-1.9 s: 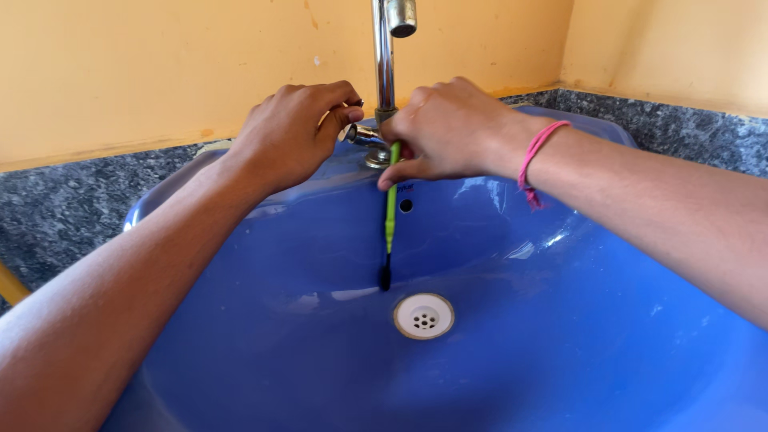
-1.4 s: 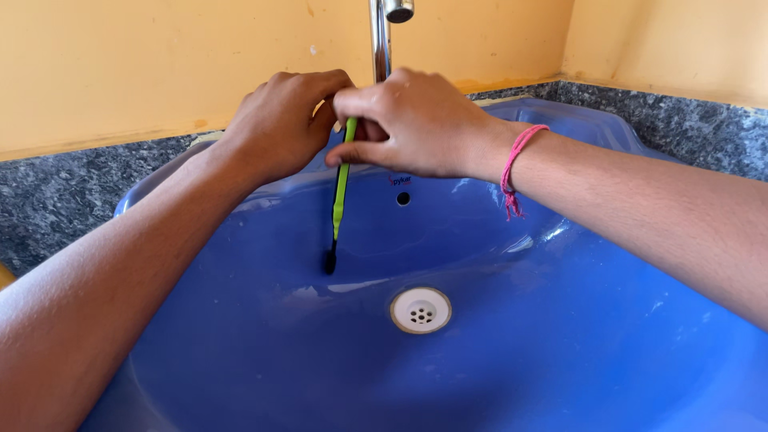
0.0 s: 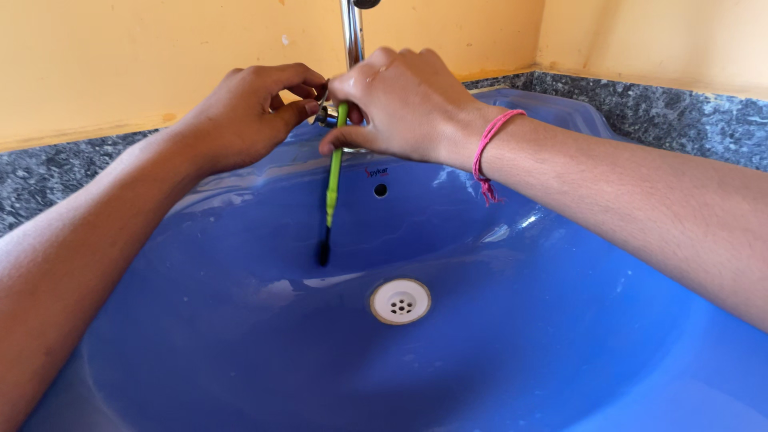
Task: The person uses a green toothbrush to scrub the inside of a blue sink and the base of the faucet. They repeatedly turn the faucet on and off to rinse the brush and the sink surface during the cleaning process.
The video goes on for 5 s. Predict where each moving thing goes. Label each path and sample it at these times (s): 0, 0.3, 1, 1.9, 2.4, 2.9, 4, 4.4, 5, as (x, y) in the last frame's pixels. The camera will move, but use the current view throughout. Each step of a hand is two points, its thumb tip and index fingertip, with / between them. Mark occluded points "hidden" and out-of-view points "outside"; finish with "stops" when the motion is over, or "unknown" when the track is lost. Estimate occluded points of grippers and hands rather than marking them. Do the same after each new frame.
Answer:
green and black toothbrush: (332, 186) (304, 189) (257, 349) (425, 172) (372, 183) (360, 156) (309, 179) (360, 184) (343, 193)
left hand: (309, 110)/(321, 89) (307, 112)/(313, 96) (305, 112)/(318, 90) (308, 111)/(315, 92) (318, 106)/(314, 100) (316, 102)/(311, 97) (310, 102)/(290, 109) (310, 102)/(286, 113) (308, 107)/(284, 117)
right hand: (316, 152)/(348, 114) (292, 147)/(324, 122) (161, 333)/(215, 323) (392, 137)/(416, 123) (345, 158)/(361, 122) (352, 127)/(368, 103) (332, 152)/(364, 112) (344, 157)/(366, 110) (335, 171)/(349, 119)

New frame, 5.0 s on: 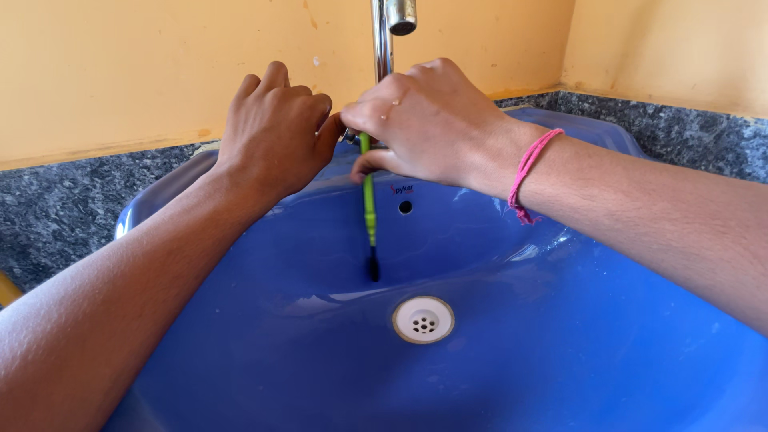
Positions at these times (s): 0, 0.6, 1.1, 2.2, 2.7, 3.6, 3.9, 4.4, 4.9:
green and black toothbrush: (368, 206) (307, 202) (286, 211) (226, 258) (204, 195) (201, 233) (376, 249) (426, 275) (389, 239)
left hand: (335, 123)/(311, 132) (328, 123)/(321, 136) (297, 129)/(297, 127) (302, 117)/(290, 142) (299, 108)/(291, 119) (307, 134)/(300, 147) (321, 139)/(308, 148) (336, 126)/(325, 134) (336, 139)/(325, 134)
right hand: (361, 185)/(375, 135) (314, 170)/(343, 130) (274, 175)/(306, 147) (204, 265)/(186, 224) (197, 176)/(225, 141) (193, 218)/(227, 176) (333, 240)/(328, 205) (384, 233)/(400, 213) (363, 215)/(384, 191)

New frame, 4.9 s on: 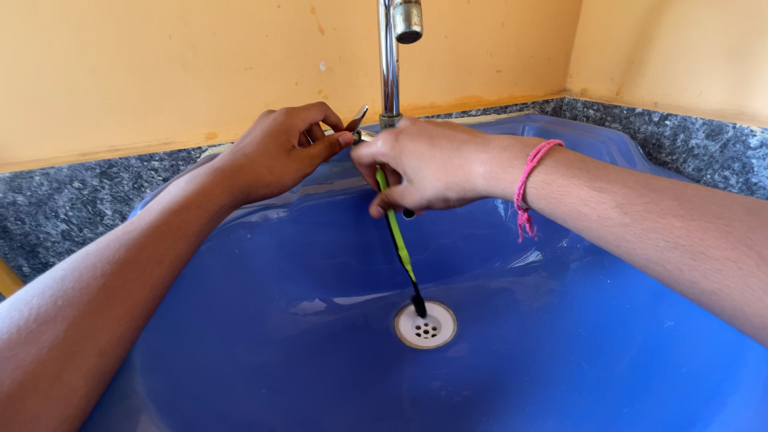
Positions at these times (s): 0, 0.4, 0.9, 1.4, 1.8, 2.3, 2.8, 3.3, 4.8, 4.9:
green and black toothbrush: (400, 244) (394, 223) (394, 228) (397, 237) (412, 241) (392, 220) (386, 217) (385, 196) (436, 226) (440, 222)
left hand: (349, 143)/(338, 138) (348, 143)/(339, 144) (345, 142)/(338, 145) (349, 141)/(341, 145) (352, 138)/(337, 138) (351, 141)/(345, 131) (348, 143)/(344, 133) (347, 145)/(344, 136) (355, 127)/(339, 136) (356, 122)/(340, 135)
right hand: (375, 219)/(395, 195) (381, 206)/(391, 179) (374, 212)/(381, 198) (373, 215)/(380, 202) (383, 214)/(394, 201) (373, 201)/(388, 184) (371, 196)/(378, 186) (373, 176)/(379, 166) (426, 191)/(425, 196) (432, 184)/(432, 190)

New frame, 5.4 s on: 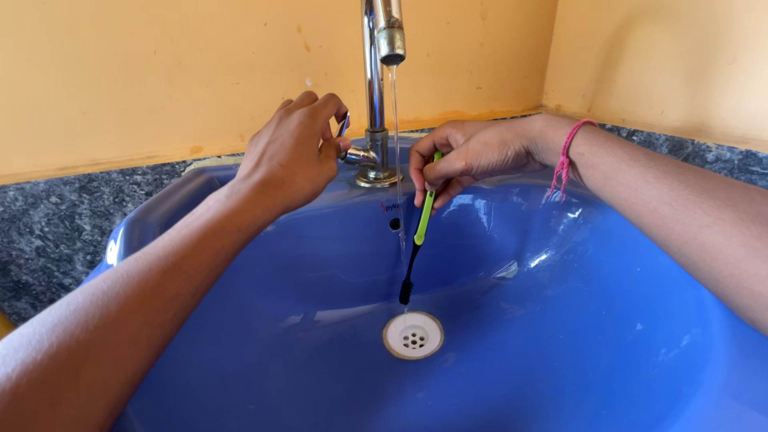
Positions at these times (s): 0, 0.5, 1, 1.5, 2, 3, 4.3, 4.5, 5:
green and black toothbrush: (422, 227) (426, 229) (385, 201) (403, 209) (372, 180) (404, 235) (463, 185) (457, 182) (457, 164)
left hand: (344, 142)/(340, 123) (347, 153)/(350, 130) (352, 158)/(357, 121) (349, 153)/(357, 121) (351, 152)/(356, 121) (345, 153)/(349, 127) (340, 155)/(342, 134) (337, 156)/(338, 136) (340, 153)/(334, 137)
right hand: (421, 185)/(424, 194) (422, 187)/(425, 196) (388, 176)/(389, 176) (389, 177)/(405, 158) (378, 147)/(399, 136) (374, 200)/(382, 175) (436, 150)/(434, 148) (438, 149)/(434, 143) (465, 131)/(458, 125)

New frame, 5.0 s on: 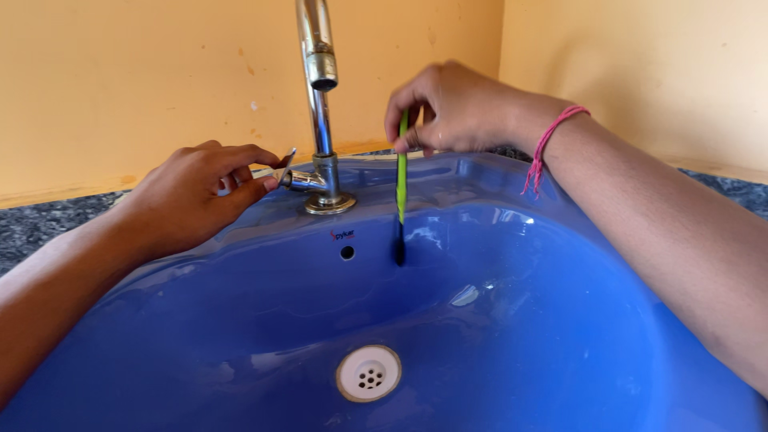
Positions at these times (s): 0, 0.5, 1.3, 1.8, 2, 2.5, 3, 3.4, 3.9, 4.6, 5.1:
green and black toothbrush: (402, 188) (405, 187) (449, 184) (409, 208) (403, 196) (377, 195) (339, 210) (335, 191) (317, 169) (285, 204) (272, 213)
left hand: (280, 183)/(276, 166) (278, 183)/(275, 167) (277, 182)/(277, 167) (276, 175)/(277, 169) (272, 175)/(278, 170) (279, 182)/(278, 168) (279, 184)/(280, 169) (279, 186)/(278, 169) (275, 184)/(279, 171) (243, 155)/(265, 156) (238, 151)/(256, 153)
right hand: (406, 156)/(400, 150) (409, 151)/(408, 144) (420, 150)/(415, 147) (397, 172)/(379, 165) (395, 166)/(383, 156) (376, 166)/(377, 155) (346, 179)/(350, 163) (337, 159)/(341, 141) (332, 136)/(347, 116) (297, 172)/(318, 154) (280, 174)/(302, 156)

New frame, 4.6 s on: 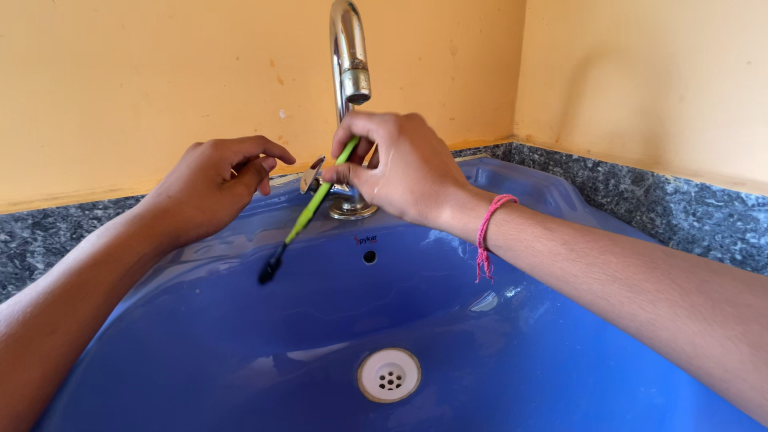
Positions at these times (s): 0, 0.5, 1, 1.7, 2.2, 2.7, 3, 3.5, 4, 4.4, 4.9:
green and black toothbrush: (308, 211) (296, 219) (295, 293) (239, 246) (263, 290) (280, 306) (243, 275) (276, 253) (240, 229) (200, 276) (195, 235)
left hand: (268, 163)/(288, 163) (263, 159)/(280, 160) (265, 170)/(281, 169) (272, 190)/(275, 185) (272, 188)/(275, 185) (268, 175)/(281, 176) (269, 191)/(279, 185) (305, 245)/(298, 248) (277, 211)/(250, 192) (223, 218)/(197, 240) (207, 193)/(179, 207)
right hand: (322, 181)/(341, 164) (306, 183)/(327, 166) (282, 255)/(295, 226) (253, 236)/(269, 200) (259, 266)/(267, 239) (256, 285)/(245, 251) (256, 250)/(266, 205) (279, 208)/(295, 182) (342, 172)/(355, 172) (401, 145)/(419, 167) (389, 168)/(409, 185)

